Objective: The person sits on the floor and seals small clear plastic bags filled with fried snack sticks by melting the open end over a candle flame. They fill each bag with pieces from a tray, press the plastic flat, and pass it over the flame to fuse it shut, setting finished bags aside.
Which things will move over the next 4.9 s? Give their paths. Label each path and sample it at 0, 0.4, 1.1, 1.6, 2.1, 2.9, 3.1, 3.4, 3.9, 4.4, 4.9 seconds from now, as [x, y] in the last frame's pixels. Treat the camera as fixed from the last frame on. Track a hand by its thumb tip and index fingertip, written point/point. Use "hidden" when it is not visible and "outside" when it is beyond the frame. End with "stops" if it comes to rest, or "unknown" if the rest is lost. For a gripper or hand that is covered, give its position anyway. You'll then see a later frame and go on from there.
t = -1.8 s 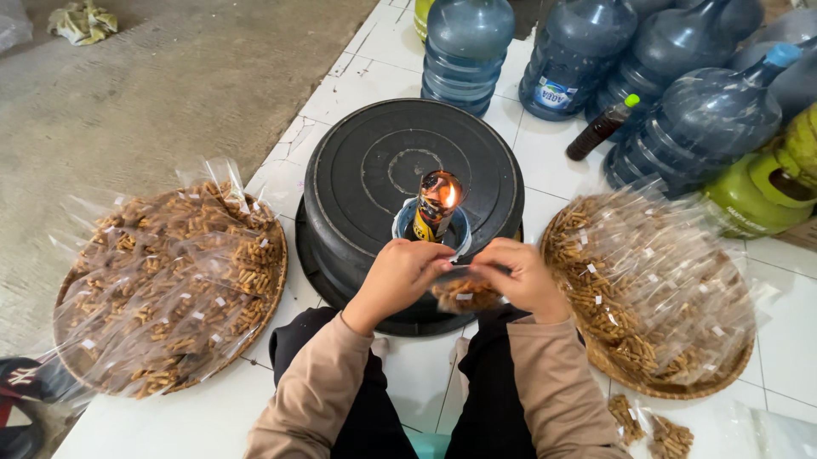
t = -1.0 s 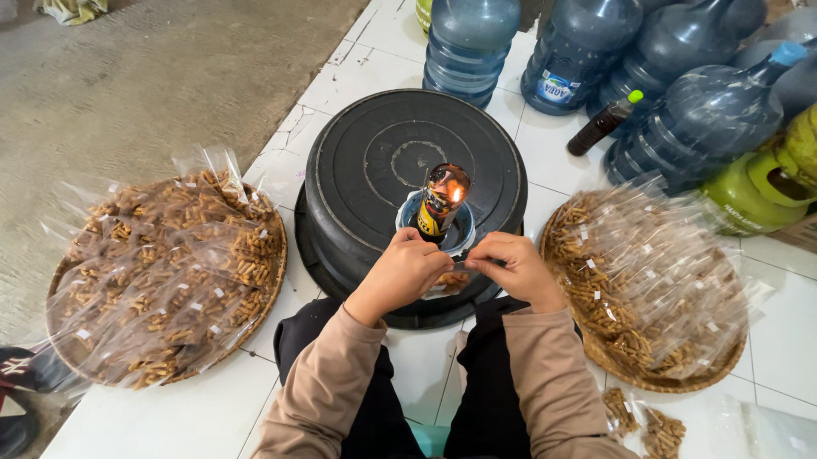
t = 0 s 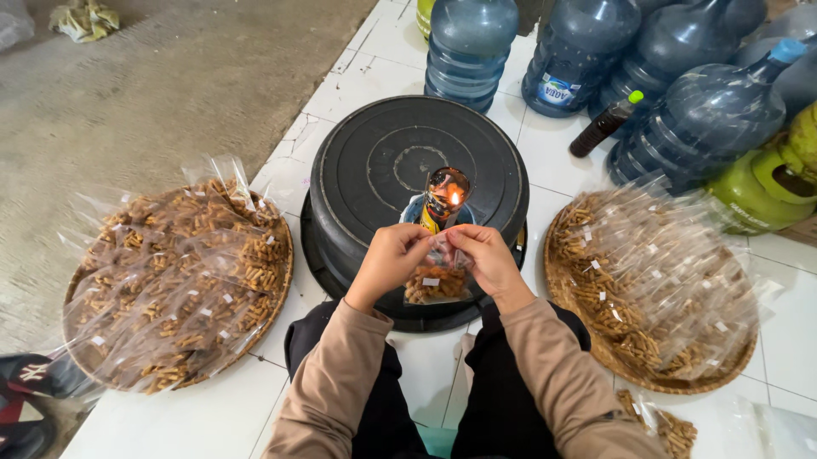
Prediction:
small clear bag of snack sticks: [435, 274] [429, 269] [442, 259] [440, 257] [442, 254] [446, 249] [446, 249] [448, 246] [449, 245] stops
left hand: [432, 239]/[432, 245] [417, 234]/[422, 240] [424, 224]/[427, 231] [423, 220]/[426, 229] [425, 219]/[428, 227] [429, 212]/[431, 220] [429, 211]/[429, 219] [429, 211]/[428, 218] stops
right hand: [453, 233]/[441, 237] [451, 232]/[436, 230] [458, 218]/[453, 222] [456, 216]/[451, 221] [458, 215]/[456, 219] [463, 210]/[459, 212] [463, 209]/[460, 211] [465, 207]/[463, 211] [469, 206]/[466, 209] [472, 205]/[470, 208] [474, 204]/[472, 206]

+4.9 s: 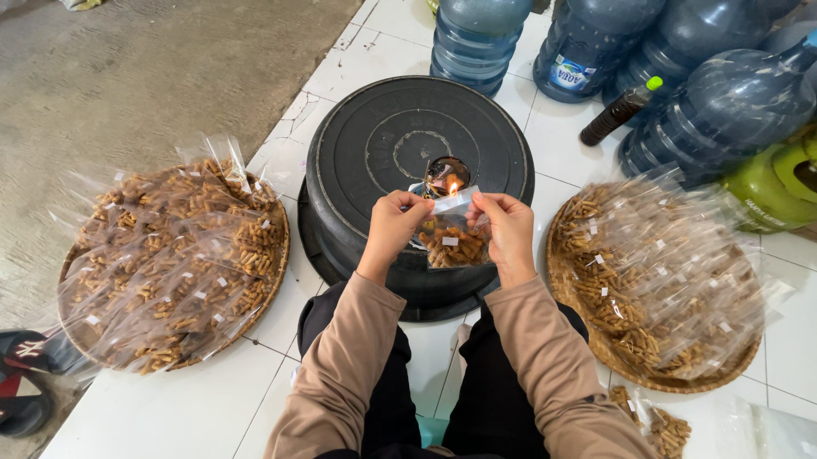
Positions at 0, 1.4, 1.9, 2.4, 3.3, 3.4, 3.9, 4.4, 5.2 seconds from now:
small clear bag of snack sticks: [456, 235] [458, 234] [463, 233] [465, 232] [471, 230] [471, 230] [475, 230] [479, 228] [484, 226]
left hand: [430, 201]/[427, 205] [429, 203]/[429, 208] [431, 202]/[429, 207] [431, 204]/[430, 206] [433, 205]/[433, 208] [434, 206]/[434, 208] [436, 207]/[438, 209] [439, 206]/[442, 207] [443, 202]/[445, 205]
right hand: [479, 196]/[477, 199] [481, 193]/[479, 196] [487, 193]/[485, 195] [491, 192]/[489, 195] [497, 191]/[495, 192] [498, 191]/[496, 193] [503, 192]/[501, 192] [507, 190]/[505, 191] [514, 187]/[512, 189]

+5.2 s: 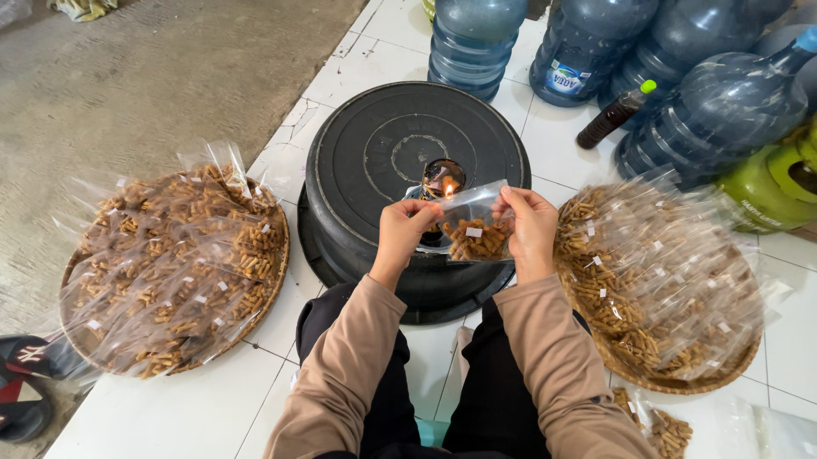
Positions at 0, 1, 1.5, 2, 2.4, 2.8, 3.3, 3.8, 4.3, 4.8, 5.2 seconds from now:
small clear bag of snack sticks: [477, 227] [483, 226] [485, 224] [488, 224] [488, 223] [488, 222] [489, 225] [478, 225] [470, 226] [462, 229] [453, 232]
left hand: [436, 204]/[439, 207] [440, 205]/[442, 205] [443, 206]/[445, 205] [447, 205]/[445, 203] [448, 205]/[448, 204] [447, 203]/[447, 203] [446, 208]/[448, 206] [432, 210]/[437, 208] [424, 207]/[427, 209] [413, 211]/[417, 216] [400, 214]/[405, 221]
right hand: [507, 189]/[505, 190] [515, 188]/[512, 190] [518, 187]/[516, 188] [523, 186]/[521, 188] [524, 186]/[521, 187] [524, 186]/[522, 187] [524, 187]/[522, 188] [510, 186]/[509, 187] [500, 186]/[498, 187] [489, 188]/[487, 190] [477, 190]/[475, 193]

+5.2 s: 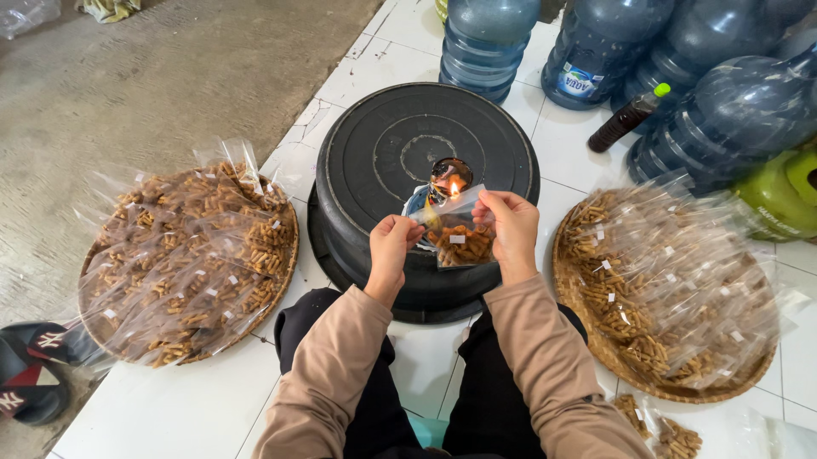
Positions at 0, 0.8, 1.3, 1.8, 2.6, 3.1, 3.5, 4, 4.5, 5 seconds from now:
small clear bag of snack sticks: [461, 233] [435, 236] [443, 263] [459, 309] [455, 310] [448, 333] [425, 348] [426, 365] [460, 342] [589, 399]
left hand: [409, 215]/[413, 221] [381, 221]/[384, 227] [426, 247]/[425, 235] [450, 295]/[451, 286] [454, 300]/[454, 289] [446, 327]/[449, 315] [436, 321]/[434, 311] [431, 339]/[429, 333] [444, 310]/[449, 304] [464, 338]/[468, 334]
right hand: [486, 192]/[484, 195] [460, 202]/[456, 204] [486, 233]/[484, 232] [467, 302]/[485, 248] [487, 302]/[468, 271] [474, 317]/[467, 298] [452, 321]/[447, 310] [456, 332]/[447, 325] [492, 326]/[479, 328] [618, 373]/[595, 371]

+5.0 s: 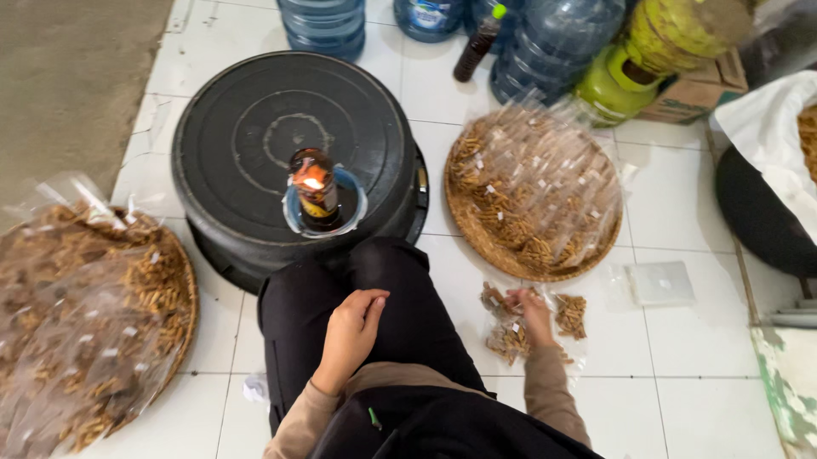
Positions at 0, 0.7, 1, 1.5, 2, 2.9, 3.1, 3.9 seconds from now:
small clear bag of snack sticks: [500, 302] [487, 291] stops
small clear bag of snack sticks: hidden [529, 231] [513, 228] [404, 284] [363, 264] [379, 293] [381, 295] [365, 287]
left hand: [381, 298]/[384, 292] [400, 291]/[400, 284] [392, 288]/[389, 276] [406, 316]/[393, 244] [364, 279]/[349, 253] [356, 292]/[341, 258] [367, 294]/[360, 262] [338, 272]/[335, 266]
right hand: [517, 273]/[501, 278] [532, 209]/[536, 191] [509, 212]/[513, 212] [417, 291]/[417, 288] [373, 281]/[365, 251] [371, 297]/[341, 260] [362, 279]/[339, 256] [393, 259]/[382, 260]

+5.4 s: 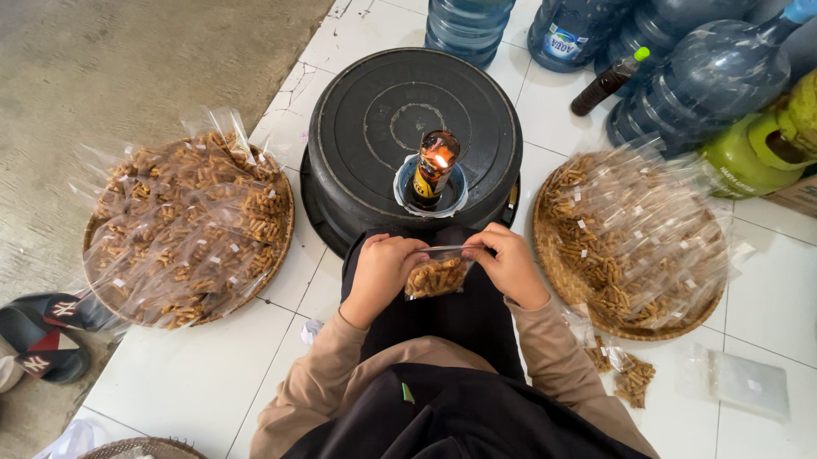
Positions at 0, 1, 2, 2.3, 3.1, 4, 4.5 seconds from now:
small clear bag of snack sticks: [437, 273] [434, 273] [432, 272] [431, 269] [436, 266] [439, 240] [443, 231]
left hand: [427, 253]/[425, 247] [441, 243]/[439, 244] [411, 246]/[412, 247] [410, 247]/[410, 250] [413, 240]/[406, 241] [431, 203]/[430, 206] [430, 195]/[431, 203]
right hand: [464, 253]/[466, 246] [442, 244]/[447, 239] [435, 251]/[434, 246] [434, 250]/[438, 250] [461, 240]/[468, 241] [449, 199]/[443, 199] [448, 188]/[449, 194]

